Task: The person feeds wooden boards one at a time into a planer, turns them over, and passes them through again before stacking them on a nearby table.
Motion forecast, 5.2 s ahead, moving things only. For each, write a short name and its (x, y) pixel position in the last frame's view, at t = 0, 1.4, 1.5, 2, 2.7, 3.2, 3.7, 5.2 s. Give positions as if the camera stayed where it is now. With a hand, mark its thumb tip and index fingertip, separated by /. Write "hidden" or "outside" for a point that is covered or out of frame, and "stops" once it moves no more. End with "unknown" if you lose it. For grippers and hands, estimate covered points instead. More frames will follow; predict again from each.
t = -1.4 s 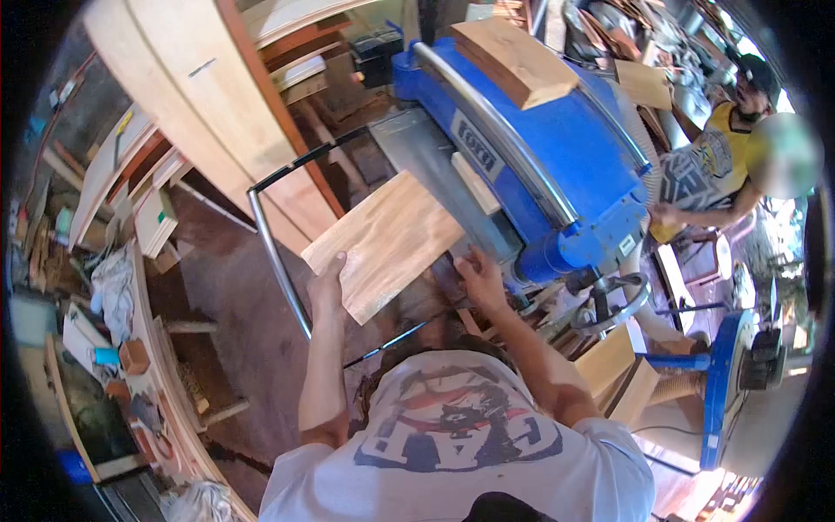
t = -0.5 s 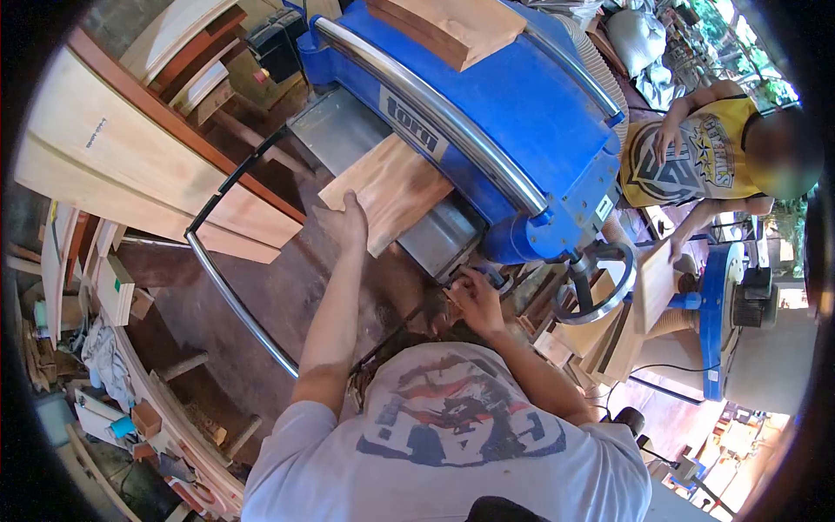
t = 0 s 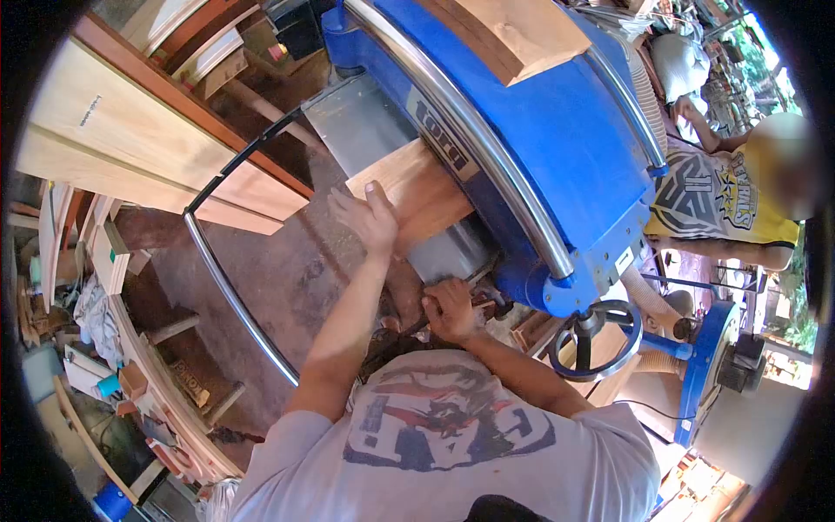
wide streaky wooden board: (410, 196) (602, 367) stops
knotty wooden board: (511, 26) (505, 2) (504, 3) (583, 19) (368, 339) (365, 309) (389, 223) (438, 185)
smooth golden wooden board: (480, 43) (480, 43) (480, 43) (480, 43) (480, 43) (480, 43) (480, 43) (502, 18)
left hand: (373, 183)/(332, 188) (291, 336)/(285, 327) (286, 361)/(283, 353) (271, 366)/(268, 334) (291, 428)/(268, 429) (315, 400)/(288, 391) (348, 256)/(342, 247) (344, 297)/(323, 285)
right hand: (430, 299)/(431, 289) (510, 32)/(520, 54) (518, 38)/(521, 52) (677, 127)/(661, 104) (423, 274)/(371, 232) (451, 240)/(388, 223) (480, 327)/(473, 315) (524, 38)/(584, 33)

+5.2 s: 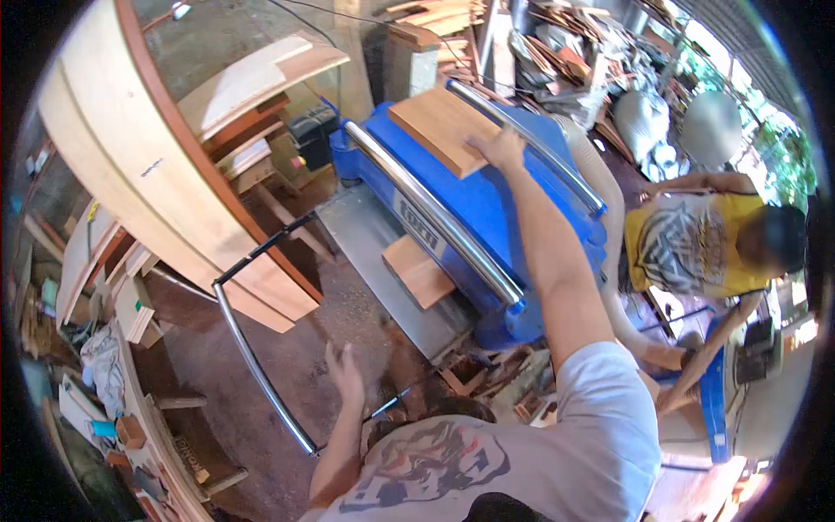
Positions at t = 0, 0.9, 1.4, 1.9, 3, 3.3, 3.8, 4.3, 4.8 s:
smooth golden wooden board: (446, 129) (484, 143) (411, 189) (331, 289) (341, 332) (354, 320) (408, 279) (416, 272) (426, 276)
left hand: (349, 347)/(331, 343) (482, 156)/(474, 157) (406, 240)/(407, 220) (258, 358)/(274, 320) (324, 401)/(312, 382) (316, 341)/(320, 334) (387, 285)/(359, 286) (408, 269)/(373, 274) (353, 337)/(312, 334)
right hand: (465, 140)/(510, 123) (519, 147)/(528, 163) (492, 302)/(520, 271) (371, 364)/(382, 317) (358, 333)/(333, 331) (417, 390)/(419, 380) (456, 389)/(461, 380) (459, 380)/(465, 367) (510, 427)/(515, 417)

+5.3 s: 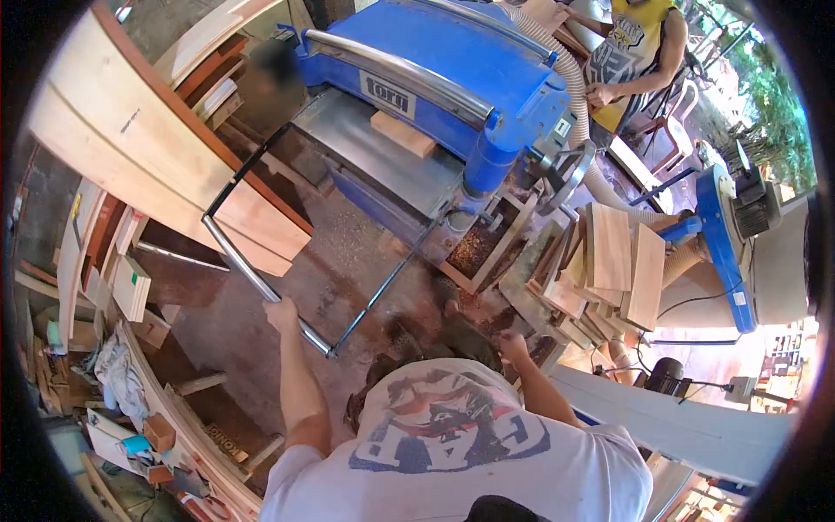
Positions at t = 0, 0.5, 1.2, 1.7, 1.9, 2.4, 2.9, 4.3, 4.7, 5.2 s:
right hand: (496, 338)/(498, 341) (505, 376)/(507, 376) (495, 383)/(498, 384) (491, 370)/(493, 370) (490, 365)/(494, 364) (483, 369)/(486, 365) (483, 356)/(483, 354) (549, 217)/(562, 199) (552, 216)/(560, 206) (552, 217)/(559, 209)

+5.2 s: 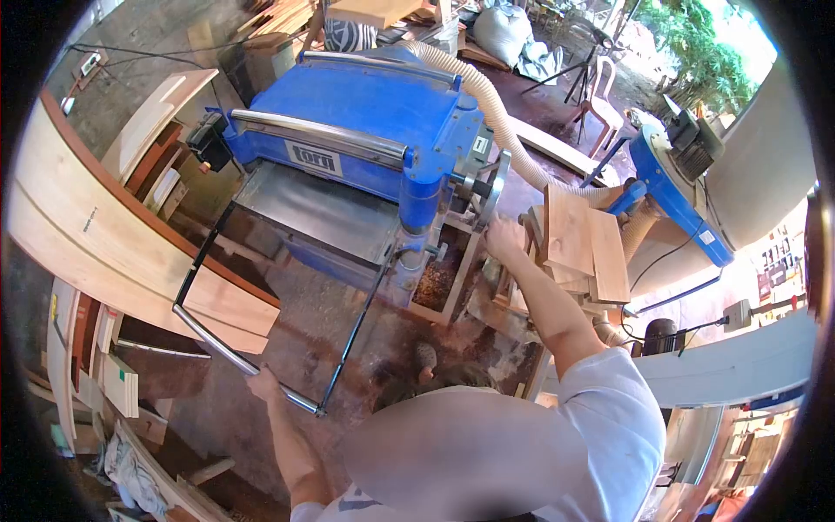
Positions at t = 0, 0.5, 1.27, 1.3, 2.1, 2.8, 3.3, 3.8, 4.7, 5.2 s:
smooth golden wooden board: (376, 10) (376, 10) (370, 94) (371, 95) (303, 234) (245, 204) (289, 231) (288, 225) (316, 201) (331, 191)
left hand: (265, 362)/(253, 371) (259, 363)/(247, 372) (339, 159)/(335, 159) (339, 161)/(335, 160) (302, 284)/(305, 279) (280, 281)/(269, 260) (300, 293)/(307, 272) (294, 288)/(286, 262) (307, 222)/(287, 238) (324, 202)/(295, 221)
right hand: (491, 231)/(496, 221) (512, 178)/(518, 168) (517, 165)/(521, 156) (516, 166)/(519, 154) (541, 204)/(562, 185) (567, 230)/(584, 216) (571, 239)/(587, 222) (564, 250)/(578, 233) (555, 274)/(569, 255) (560, 244)/(579, 232)

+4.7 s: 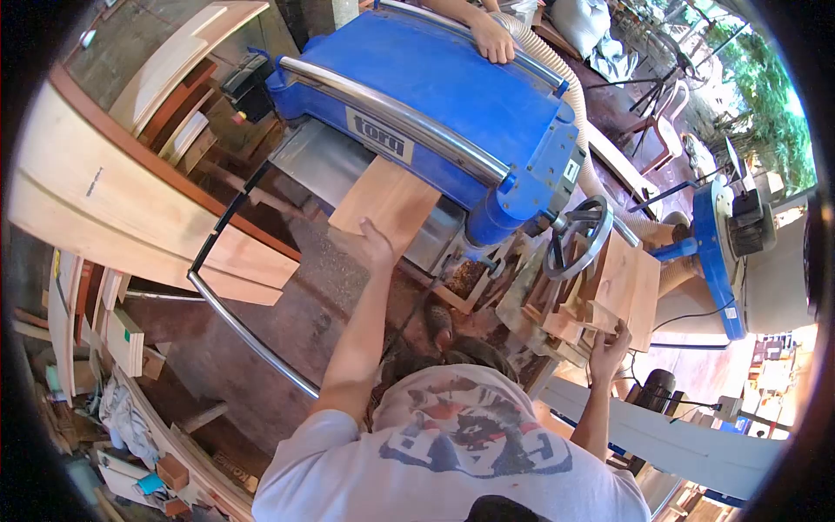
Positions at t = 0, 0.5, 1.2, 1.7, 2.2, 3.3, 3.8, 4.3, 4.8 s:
knotty wooden board: (618, 281) (618, 281) (618, 273) (629, 282) (613, 375) (348, 204) (361, 184) (368, 180) (466, 190)
smooth golden wooden board: (385, 209) (394, 199) (491, 89) stops
left hand: (362, 216)/(333, 225) (385, 194)/(346, 208) (493, 340)/(486, 326) (612, 300)/(604, 292) (587, 397)/(590, 356) (318, 225)/(294, 233) (338, 184)/(307, 196) (340, 191)/(321, 212) (481, 336)/(471, 320)
right hand: (603, 332)/(622, 319) (619, 307)/(638, 300) (621, 300)/(629, 309) (614, 325)/(615, 324) (596, 361)/(581, 347) (474, 372)/(485, 345) (504, 338)/(516, 319) (578, 332)/(590, 333) (612, 309)/(631, 310)

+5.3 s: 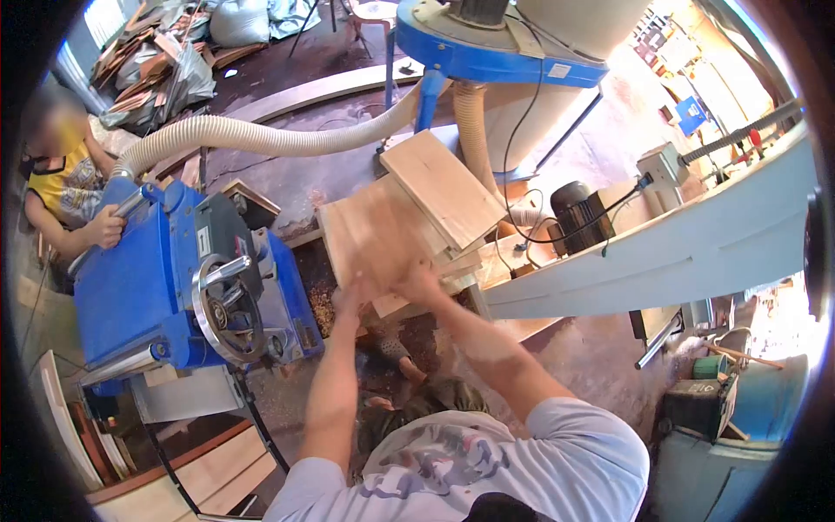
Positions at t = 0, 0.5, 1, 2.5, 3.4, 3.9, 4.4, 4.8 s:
wide streaky wooden board: (376, 238) (351, 385) (238, 455) (184, 379) hidden hidden hidden hidden
narrow pale wooden board: (442, 188) (442, 188) (442, 188) (442, 188) (430, 203) (428, 231) (377, 386) (342, 435)
left hand: (362, 273)/(358, 276) (322, 442)/(291, 423) (227, 506)/(229, 493) (166, 404)/(186, 423) (260, 444)/(249, 457) (261, 437)/(249, 443) (353, 490)/(342, 472) outside/(355, 511)
right hand: (394, 284)/(415, 259) (379, 404)/(366, 389) (265, 489)/(248, 458) (439, 288)/(458, 286) (447, 244)/(482, 243) (432, 293)/(436, 293) (409, 467)/(401, 447) outside/(381, 505)

